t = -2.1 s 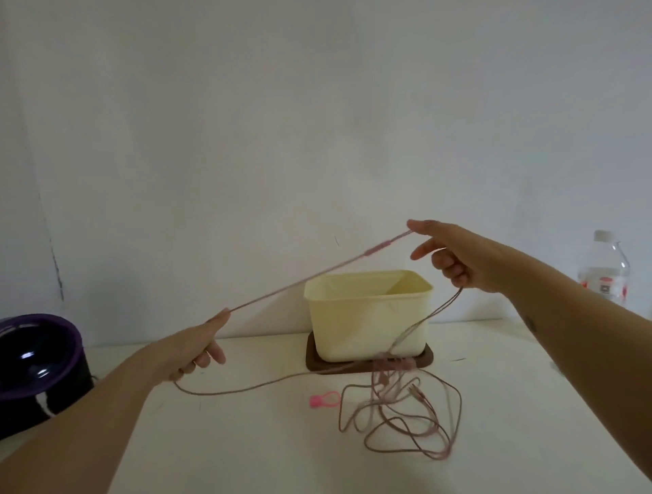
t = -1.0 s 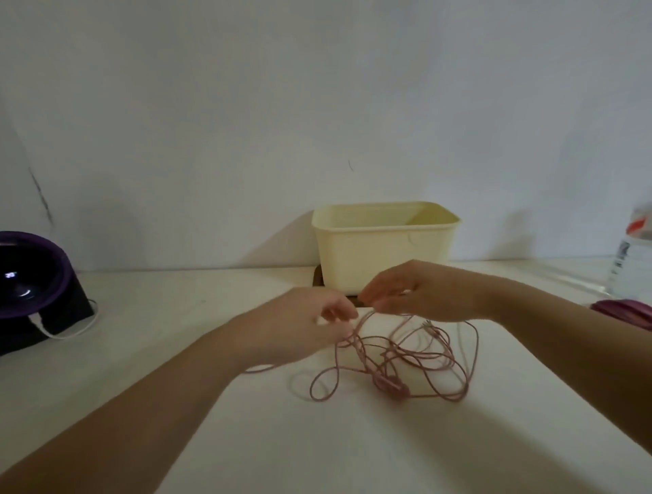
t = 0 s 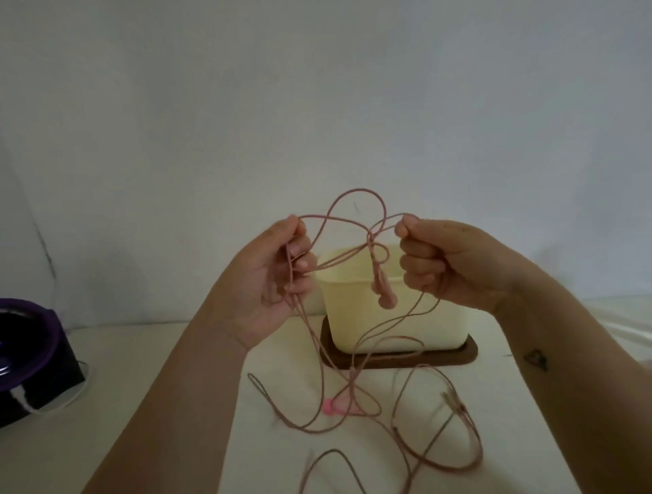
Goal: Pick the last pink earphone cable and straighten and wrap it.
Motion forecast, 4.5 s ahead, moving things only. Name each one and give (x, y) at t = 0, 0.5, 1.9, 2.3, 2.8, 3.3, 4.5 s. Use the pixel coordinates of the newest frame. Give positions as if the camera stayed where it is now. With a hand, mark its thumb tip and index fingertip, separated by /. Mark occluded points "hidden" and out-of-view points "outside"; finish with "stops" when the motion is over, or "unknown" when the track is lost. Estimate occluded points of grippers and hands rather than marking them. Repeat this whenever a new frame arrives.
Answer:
pink earphone cable: (357, 341) (357, 350) (366, 362) (368, 358) (372, 354) (376, 354) (375, 375)
left hand: (295, 220)/(302, 234) (319, 267)/(324, 295) (405, 308)/(399, 280) (372, 285)/(352, 260) (369, 294)/(355, 286) (365, 266)/(363, 277) (255, 240)/(251, 235)
right hand: (403, 220)/(403, 235) (421, 220)/(425, 234) (402, 234)/(414, 243) (393, 214)/(366, 228) (369, 278)/(358, 257) (375, 271)/(373, 257) (425, 240)/(423, 260)

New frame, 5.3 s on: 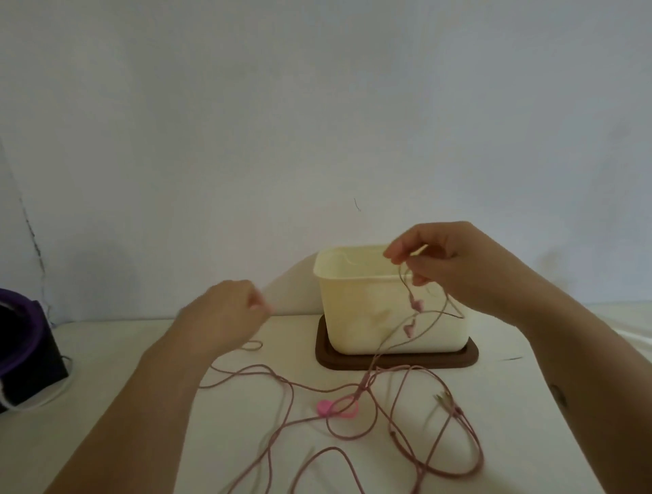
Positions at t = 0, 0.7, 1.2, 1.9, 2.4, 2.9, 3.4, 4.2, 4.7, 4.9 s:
pink earphone cable: (364, 385) (342, 380) (352, 385) (366, 378) stops
left hand: (273, 300)/(265, 303) (248, 208)/(266, 217) (354, 239)/(365, 257) (356, 234)/(365, 254) (382, 258)/(400, 290) (325, 213)/(335, 228) (367, 243)/(383, 266) (324, 214)/(362, 211) (331, 248)/(365, 261) (365, 254)/(398, 279)
right hand: (412, 257)/(387, 261) (422, 242)/(403, 217) (375, 318)/(361, 281) (389, 215)/(355, 233) (386, 215)/(365, 223) (370, 258)/(388, 283) (384, 221)/(387, 217) (347, 271)/(351, 305) (356, 259)/(363, 301) (358, 237)/(365, 275)

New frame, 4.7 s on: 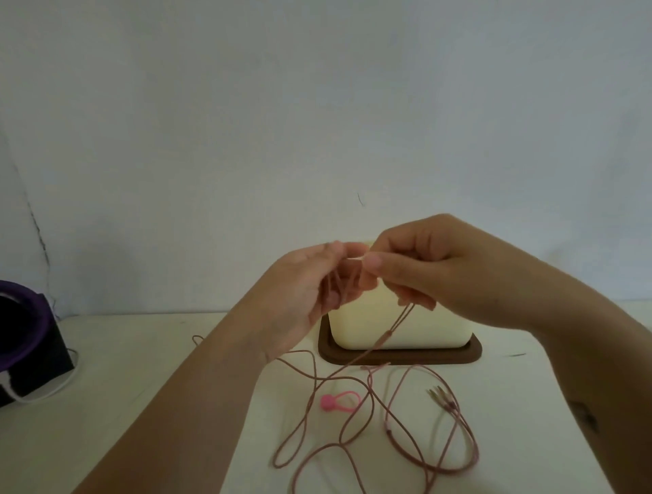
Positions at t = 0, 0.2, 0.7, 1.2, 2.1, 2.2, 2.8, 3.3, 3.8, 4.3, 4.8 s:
pink earphone cable: (365, 369) (369, 368) (371, 367) (373, 370) (399, 363) (407, 368) (393, 370) (397, 370) (401, 370) (369, 363) (412, 367)
left hand: (336, 242)/(370, 256) (370, 248)/(403, 273) (367, 242)/(405, 239) (392, 245)/(434, 284) (366, 245)/(395, 291) (367, 248)/(405, 296) (288, 189)/(335, 183) (365, 264)/(399, 300) (274, 192)/(310, 175) (340, 216)/(365, 234) (384, 220)/(450, 237)
right hand: (361, 252)/(368, 294) (363, 230)/(370, 269) (371, 217)/(375, 248) (373, 216)/(390, 252) (369, 272)/(371, 280) (369, 254)/(372, 264) (342, 312)/(338, 331) (372, 242)/(357, 250) (385, 271)/(369, 305) (395, 270)/(351, 206) (357, 262)/(359, 293)

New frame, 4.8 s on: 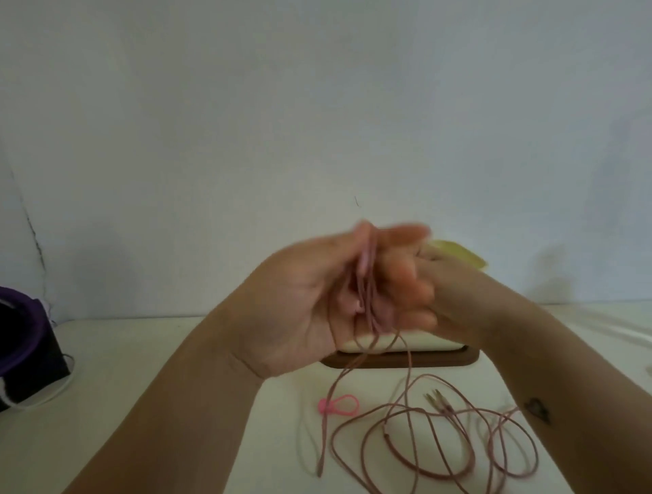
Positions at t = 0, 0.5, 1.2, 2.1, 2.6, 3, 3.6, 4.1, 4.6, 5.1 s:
pink earphone cable: (407, 372) (444, 402) (436, 377) (417, 377) (389, 379) (398, 377) (406, 377) (438, 378) (389, 363) (398, 366)
left hand: (378, 225)/(444, 242) (356, 276)/(375, 306) (321, 235)/(348, 234) (254, 185)/(272, 180) (323, 211)/(331, 223) (336, 236)/(355, 249) (199, 203)/(216, 183) (352, 293)/(361, 325) (227, 205)/(222, 193) (258, 190)/(269, 182)
right hand: (353, 267)/(355, 297) (379, 258)/(368, 274) (357, 296)/(349, 321) (379, 331)/(393, 357) (410, 218)/(391, 163) (355, 251)/(348, 268) (346, 322)/(340, 352) (379, 269)/(374, 292) (381, 293)/(380, 322) (391, 286)/(395, 315)

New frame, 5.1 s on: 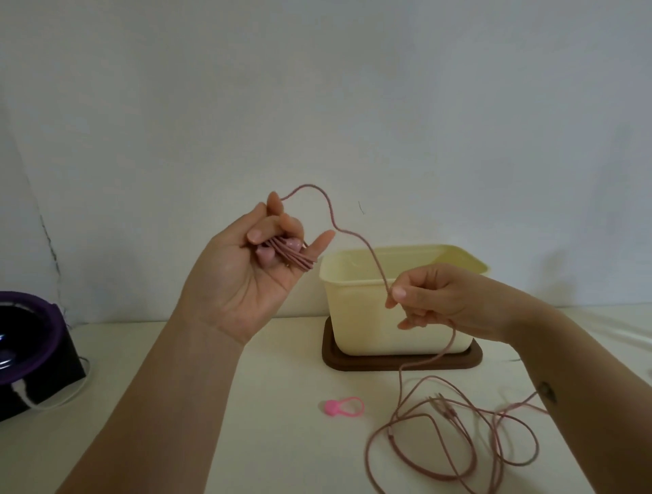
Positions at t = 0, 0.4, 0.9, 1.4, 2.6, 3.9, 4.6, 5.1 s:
pink earphone cable: (401, 369) (389, 327) (430, 259) (396, 202) (424, 220) (334, 228) (373, 203) (351, 257)
left hand: (268, 202)/(279, 196) (318, 142)/(343, 165) (297, 142)/(295, 175) (304, 21)/(308, 28) outside outside (204, 234)/(202, 253) (196, 177)/(200, 178)
right hand: (394, 293)/(399, 320) (369, 138)/(339, 165) (352, 80)/(364, 123) outside (378, 105)/(355, 121) (383, 213)/(335, 218) (541, 127)/(520, 105) (420, 248)/(403, 237)

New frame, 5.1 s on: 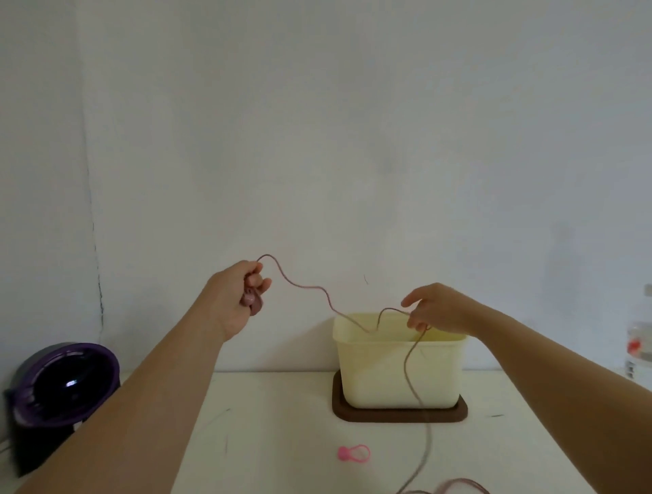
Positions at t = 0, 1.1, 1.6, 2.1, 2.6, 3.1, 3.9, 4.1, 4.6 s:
pink earphone cable: (362, 326) (405, 303) (386, 280) (346, 359) (394, 358) (374, 354) (379, 354) (399, 351) (352, 284)
left hand: (256, 266)/(261, 269) (316, 188)/(322, 203) (264, 248)/(264, 251) (335, 274)/(341, 282) (327, 271)/(353, 291) (350, 262)/(391, 302) (361, 309)/(369, 346) (359, 332)/(361, 363) (245, 254)/(237, 250)
right hand: (412, 320)/(399, 310) (366, 204)/(330, 222) (398, 289)/(394, 313) (351, 278)/(346, 261) (342, 259)/(343, 293) (350, 233)/(357, 258) (355, 323)/(352, 332) (360, 297)/(345, 301) (407, 293)/(376, 286)

